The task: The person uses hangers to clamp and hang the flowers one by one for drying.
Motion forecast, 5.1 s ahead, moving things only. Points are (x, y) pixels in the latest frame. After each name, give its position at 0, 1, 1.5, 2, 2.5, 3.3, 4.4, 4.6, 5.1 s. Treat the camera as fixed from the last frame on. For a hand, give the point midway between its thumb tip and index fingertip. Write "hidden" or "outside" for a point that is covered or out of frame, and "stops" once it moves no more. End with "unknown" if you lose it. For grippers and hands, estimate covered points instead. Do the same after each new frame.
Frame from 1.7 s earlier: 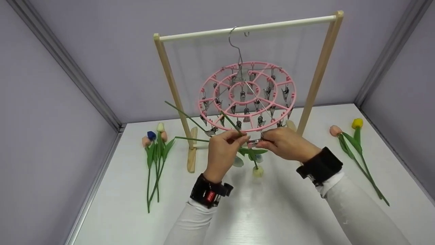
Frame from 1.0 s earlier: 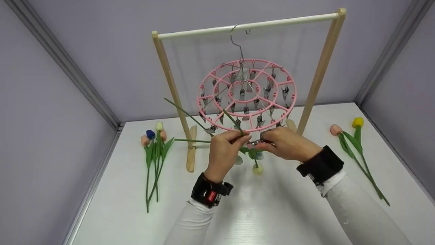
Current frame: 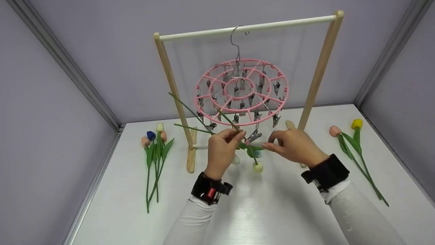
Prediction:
yellow tulip: (362, 159) (362, 159) (362, 159) (362, 159) (362, 159) (362, 163) (367, 148) (356, 149) (312, 171)
left hand: (245, 132) (239, 133) (228, 143) (224, 174) (230, 194) (241, 208) (245, 210) (243, 208) (248, 202)
right hand: (266, 146) (284, 161) (296, 171) (330, 178) (367, 185) (381, 199) (400, 153) (396, 153) (363, 158)

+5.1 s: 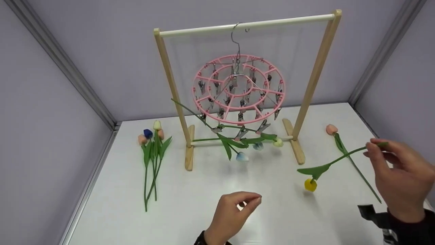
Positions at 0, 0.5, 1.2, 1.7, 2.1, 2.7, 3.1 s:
yellow tulip: (338, 159) (293, 169) (248, 175) (240, 176) (230, 178) (222, 177) (211, 172)
left hand: (262, 196) (271, 179) (264, 176) (251, 171) (244, 171) (241, 175) (237, 176)
right hand: (369, 143) (309, 149) (259, 156) (258, 178) (244, 187) (283, 118) (278, 102)

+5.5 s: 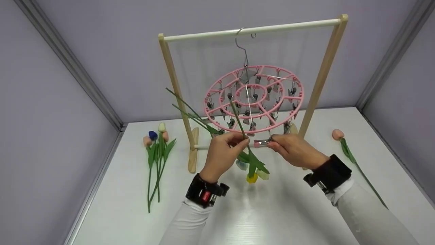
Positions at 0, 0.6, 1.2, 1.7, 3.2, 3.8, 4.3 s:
pink round clip hanger: hidden (252, 99) (253, 97) (246, 92) stops
yellow tulip: hidden (247, 141) (252, 146) (255, 148) (257, 144) (264, 141) (264, 141)

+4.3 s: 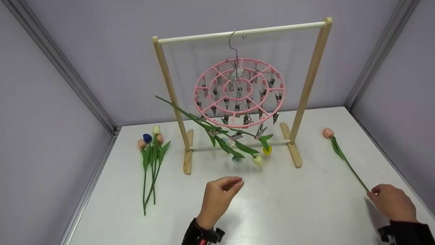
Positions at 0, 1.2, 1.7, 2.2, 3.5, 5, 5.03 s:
peach pink tulip: (349, 165) (349, 161) (346, 159) (318, 162) (256, 177) (242, 174) (241, 174)
left hand: (243, 179) (251, 207) (252, 205) (258, 200) (260, 180) (250, 180) (250, 180)
right hand: (369, 192) (374, 185) (378, 163) (346, 158) (266, 162) (281, 115) (280, 113)

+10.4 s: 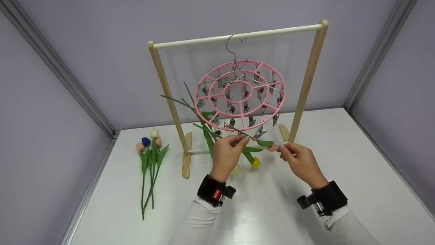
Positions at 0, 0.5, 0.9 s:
peach pink tulip: (252, 139) (263, 136) (263, 136)

